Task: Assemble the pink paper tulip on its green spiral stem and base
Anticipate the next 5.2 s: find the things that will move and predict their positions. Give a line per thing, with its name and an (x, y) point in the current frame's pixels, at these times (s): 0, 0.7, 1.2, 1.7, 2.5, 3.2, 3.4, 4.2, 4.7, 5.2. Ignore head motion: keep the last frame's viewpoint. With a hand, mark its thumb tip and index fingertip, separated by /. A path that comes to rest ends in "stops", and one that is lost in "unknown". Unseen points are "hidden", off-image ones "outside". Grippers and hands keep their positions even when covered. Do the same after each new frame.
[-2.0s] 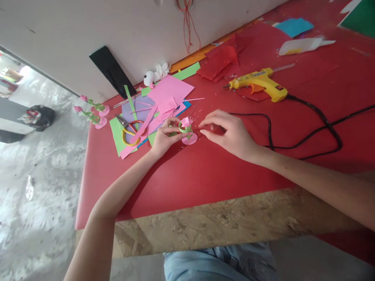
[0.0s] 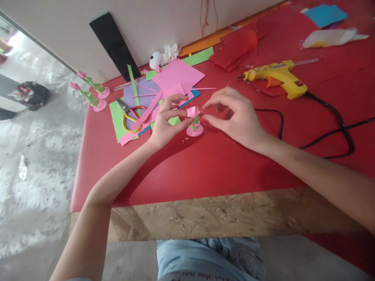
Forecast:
yellow hot glue gun: (279, 74) (279, 74) (279, 74) (279, 74) (279, 74) (279, 74) (279, 74) (278, 73) (289, 65) (298, 66)
right hand: (204, 117)/(201, 113) (205, 139)/(197, 136) (205, 139)/(197, 136) (205, 139)/(198, 135) (206, 139)/(198, 135) (207, 139)/(198, 135) (258, 98)/(253, 89) (280, 85)/(287, 84) (291, 86)/(300, 74) (295, 78)/(296, 81)

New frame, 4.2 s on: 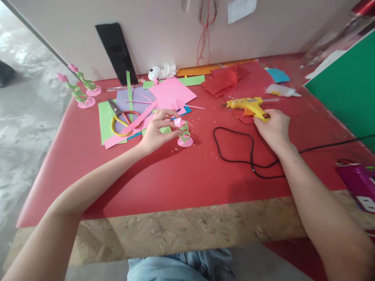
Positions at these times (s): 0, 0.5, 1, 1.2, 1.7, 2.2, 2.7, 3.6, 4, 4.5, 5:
pink paper tulip with green spiral stem: (182, 127) (183, 128) (183, 129) (183, 129) (183, 128) (177, 120) (173, 115) (176, 121) stops
yellow hot glue gun: (251, 106) (258, 102) (264, 104) (276, 97) (224, 130) (221, 134) (218, 135) (219, 135) stops
left hand: (182, 132)/(180, 133) (182, 133)/(179, 136) (183, 133)/(181, 135) (183, 133)/(180, 135) (182, 133)/(181, 134) (177, 125)/(176, 126) (171, 116)/(168, 120) (174, 121)/(169, 126) stops
right hand: (252, 115)/(257, 116) (260, 118)/(265, 110) (262, 113)/(262, 115) (268, 117)/(272, 113) (214, 148)/(230, 145) (214, 149)/(229, 148) (214, 147)/(222, 140) (217, 147)/(224, 144) (217, 148)/(225, 146) (217, 148)/(226, 145) (217, 148)/(227, 140)

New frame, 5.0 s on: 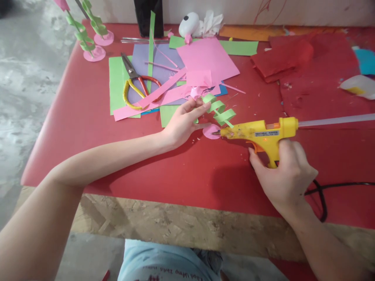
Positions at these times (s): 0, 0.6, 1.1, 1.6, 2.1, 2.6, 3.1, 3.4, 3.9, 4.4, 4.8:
pink paper tulip with green spiral stem: (212, 104) (212, 104) (213, 104) (218, 96) (223, 107) (224, 112) (223, 114) (223, 115) (223, 116) stops
yellow hot glue gun: (267, 136) (269, 139) (283, 136) (306, 125) (328, 113) (327, 113) (325, 113) stops
left hand: (208, 104)/(200, 109) (209, 103)/(201, 109) (209, 104)/(202, 110) (215, 93)/(207, 104) (226, 115)/(210, 112) (225, 119)/(209, 120) (222, 123)/(213, 115) (225, 124)/(212, 119) (222, 124)/(208, 122) stops
right hand: (251, 148)/(267, 141) (258, 147)/(275, 142) (259, 146)/(280, 149) unknown

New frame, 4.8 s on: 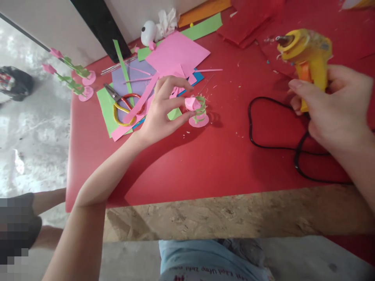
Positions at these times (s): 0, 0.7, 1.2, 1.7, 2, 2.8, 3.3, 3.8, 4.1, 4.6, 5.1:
pink paper tulip with green spiral stem: (197, 106) (197, 105) (198, 103) (198, 104) (199, 105) (201, 103) stops
yellow hot glue gun: (310, 56) (312, 55) (314, 55) (267, 102) (255, 116) (254, 112) (256, 111) (256, 110) (257, 110) (259, 109) (254, 111)
left hand: (196, 114)/(187, 114) (196, 114)/(190, 113) (196, 111)/(192, 109) (196, 108)/(192, 112) (197, 109)/(196, 111) (199, 108)/(195, 114) (201, 109)/(197, 112) (198, 105)/(194, 111) (200, 107)/(195, 111) (198, 108)/(196, 110) (200, 105)/(194, 110)
right hand: (284, 84)/(295, 85) (283, 85)/(296, 84) (282, 86)/(300, 86) (251, 129)/(274, 123) (242, 137)/(262, 125) (240, 136)/(262, 119) (242, 137)/(262, 119) (242, 136)/(264, 116) (242, 135)/(263, 118) (239, 134)/(267, 116) (234, 137)/(260, 118)

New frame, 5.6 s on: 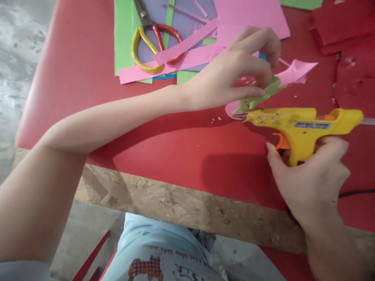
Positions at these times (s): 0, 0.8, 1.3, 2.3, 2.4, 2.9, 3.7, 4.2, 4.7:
yellow hot glue gun: (305, 129) (307, 128) (308, 127) (305, 128) (305, 128) (308, 128) (315, 127) (309, 128) (313, 127)
left hand: (264, 86)/(246, 92) (258, 96)/(249, 93) (270, 87)/(243, 93) (264, 91)/(251, 94) (262, 91)/(249, 94) (263, 91)/(244, 95) (264, 90)/(241, 95) (261, 91)/(245, 94) (265, 91)/(244, 94)

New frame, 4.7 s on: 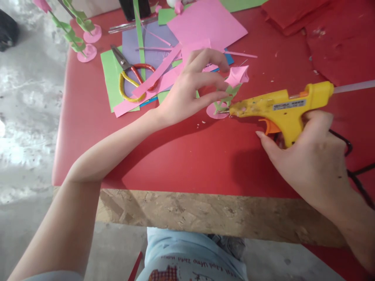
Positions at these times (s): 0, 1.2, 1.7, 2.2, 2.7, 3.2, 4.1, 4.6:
yellow hot glue gun: (287, 110) outside outside (374, 80) stops
left hand: (227, 93)/(215, 99) (225, 93)/(220, 98) (227, 94)/(223, 94) (225, 95)/(225, 95) (225, 96)/(224, 97) (226, 95)/(224, 86) (196, 114)/(206, 112) (195, 111)/(200, 113)
right hand: (257, 137)/(290, 117) (316, 105)/(368, 101) (299, 98)/(333, 76) (250, 99)/(249, 97) (233, 89)/(234, 84) (234, 89)/(233, 90) (237, 89)/(239, 90) (236, 89)/(242, 89)

